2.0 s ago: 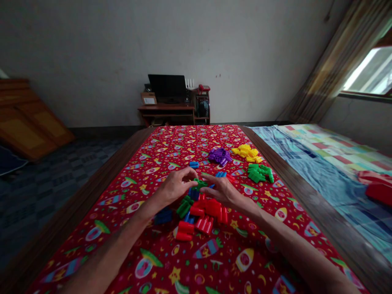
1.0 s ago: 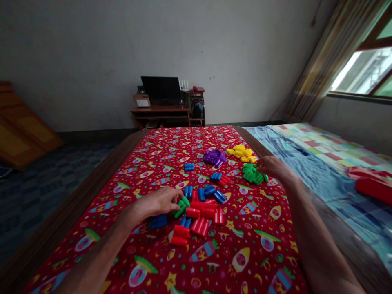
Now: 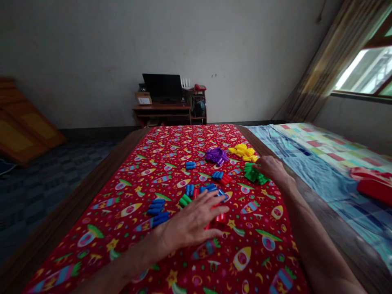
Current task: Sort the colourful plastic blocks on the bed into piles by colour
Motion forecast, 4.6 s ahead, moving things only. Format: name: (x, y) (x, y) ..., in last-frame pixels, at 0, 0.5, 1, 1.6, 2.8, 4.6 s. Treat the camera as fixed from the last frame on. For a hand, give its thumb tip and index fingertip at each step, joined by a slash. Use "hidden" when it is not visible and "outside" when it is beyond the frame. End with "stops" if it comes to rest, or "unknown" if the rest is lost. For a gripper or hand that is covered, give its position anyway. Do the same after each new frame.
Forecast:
green plastic block: (185, 201) (179, 192) (174, 184) (251, 156) hidden hidden
red plastic block: hidden hidden (212, 203) (212, 203) (213, 202) (228, 175)
blue plastic block: (222, 195) (222, 195) (222, 195) (222, 195) (219, 196) (199, 195)
left hand: (219, 232)/(226, 212) (205, 203)/(212, 196) (176, 189)/(173, 189) (185, 176)/(187, 173) (172, 177)/(179, 174) (190, 189)/(191, 185)
right hand: (255, 165)/(258, 166) (217, 180)/(214, 176) (206, 192)/(199, 178) (250, 158)/(248, 159) (221, 196)/(216, 192) unknown

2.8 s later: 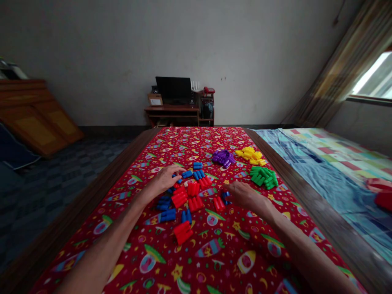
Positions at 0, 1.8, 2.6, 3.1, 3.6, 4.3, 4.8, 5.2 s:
red plastic block: hidden (156, 188) (156, 188) (156, 188) (168, 181) (185, 172) (237, 160) (232, 173)
red plastic block: (194, 189) (198, 185) (225, 173) hidden hidden hidden hidden hidden
red plastic block: (179, 197) hidden (183, 192) (200, 181) (227, 176) hidden hidden hidden
red plastic block: (219, 203) (234, 177) hidden hidden hidden hidden hidden hidden
blue plastic block: (225, 197) (206, 194) stops
left hand: (180, 176)/(186, 173) (197, 188)/(198, 185) (180, 198)/(187, 186) (202, 188)/(202, 166) (181, 177)/(185, 170) (187, 176)/(187, 164) (193, 186)/(196, 182) (188, 186)/(194, 181)

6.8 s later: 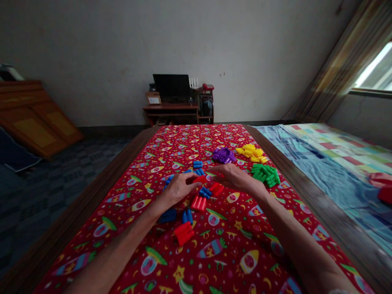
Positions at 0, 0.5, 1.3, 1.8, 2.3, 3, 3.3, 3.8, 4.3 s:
red plastic block: (184, 234) (184, 234) (184, 234) (184, 234) (204, 204) (226, 173) hidden hidden hidden
red plastic block: (200, 180) (231, 172) hidden hidden hidden hidden hidden hidden hidden
red plastic block: (199, 203) (200, 203) (226, 184) (230, 187) hidden hidden hidden hidden hidden
bunch of blue plastic blocks: (168, 204) (168, 204) (168, 204) (168, 204) (166, 210) (175, 201) (179, 212) (190, 178) (188, 191)
left hand: (203, 183)/(201, 183) (199, 208)/(198, 199) (223, 190)/(226, 179) (206, 189)/(209, 182) (178, 186)/(182, 186) (186, 195)/(186, 175) (183, 233)/(193, 204) (187, 173)/(188, 161) (185, 170)/(196, 175)
right hand: (213, 181)/(206, 178) (240, 172)/(241, 176) (235, 162)/(234, 167) (227, 169)/(225, 174) unknown

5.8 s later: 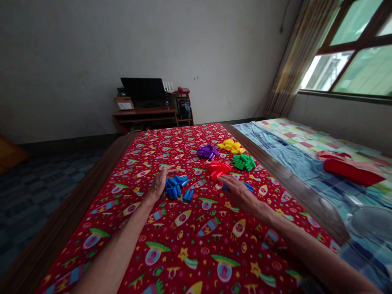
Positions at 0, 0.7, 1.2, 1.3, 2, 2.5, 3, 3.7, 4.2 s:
blue plastic block: (188, 195) (184, 191) (199, 195) (210, 196) (237, 186) stops
blue plastic block: hidden hidden hidden (172, 191) (170, 188) (209, 186) (221, 183) (238, 179) (238, 179)
blue plastic block: hidden hidden hidden hidden hidden (167, 191) (167, 191) (176, 196) (193, 190)
right hand: (223, 190)/(215, 180) (183, 204)/(179, 194) (199, 206)/(193, 202) (213, 205)/(205, 202) (169, 204)/(166, 192) (207, 192)/(204, 183) unknown

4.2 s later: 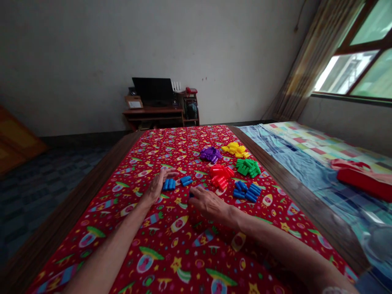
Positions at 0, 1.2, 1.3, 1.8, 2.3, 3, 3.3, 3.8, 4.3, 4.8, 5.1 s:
blue plastic block: (192, 195) (248, 179) (248, 179) (248, 179) (248, 179) hidden hidden hidden hidden hidden hidden
blue plastic block: (186, 180) (186, 180) (186, 180) (186, 180) (186, 180) (186, 180) (186, 180) (180, 179) (243, 180) hidden hidden
blue plastic block: (172, 185) (172, 185) (172, 185) (172, 185) (172, 185) (172, 185) (172, 185) (172, 185) (172, 186) (184, 188) (202, 203)
blue plastic block: (166, 185) (166, 185) (166, 185) (166, 185) (166, 185) (166, 185) (166, 185) (166, 185) (173, 187) (179, 189) (196, 205)
left hand: (163, 168)/(175, 171) (164, 169)/(176, 172) (164, 169)/(176, 172) (165, 168)/(177, 172) (165, 169)/(176, 172) (166, 168)/(177, 172) (166, 168)/(177, 171) (166, 169)/(177, 171) (176, 176)/(179, 175) (183, 192)/(184, 184) (201, 209)/(204, 201)
right hand: (193, 205)/(190, 205) (200, 204)/(196, 199) (198, 206)/(193, 200) (239, 191)/(231, 183) (250, 181)/(248, 177) (252, 185)/(247, 183) (254, 183)/(248, 183) (186, 190)/(177, 185) (240, 185)/(239, 179) (230, 195)/(222, 192) (206, 211)/(196, 195)

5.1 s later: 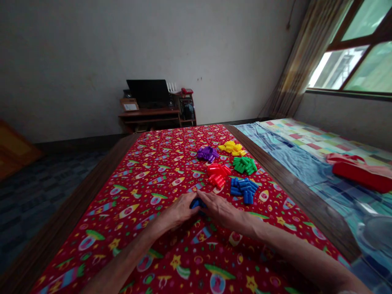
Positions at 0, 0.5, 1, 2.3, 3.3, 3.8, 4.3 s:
blue plastic block: (200, 202) (221, 195) (254, 186) hidden hidden hidden hidden
blue plastic block: (194, 203) (194, 201) (197, 198) (234, 196) stops
left hand: (199, 208)/(202, 200) (194, 207)/(199, 194) (195, 203)/(198, 193) (189, 188)/(192, 189) stops
right hand: (204, 209)/(194, 194) (225, 205)/(221, 196) (255, 189)/(254, 188) (241, 194)/(244, 174) (237, 193)/(235, 179) (273, 142)/(262, 148) (273, 148)/(262, 152)

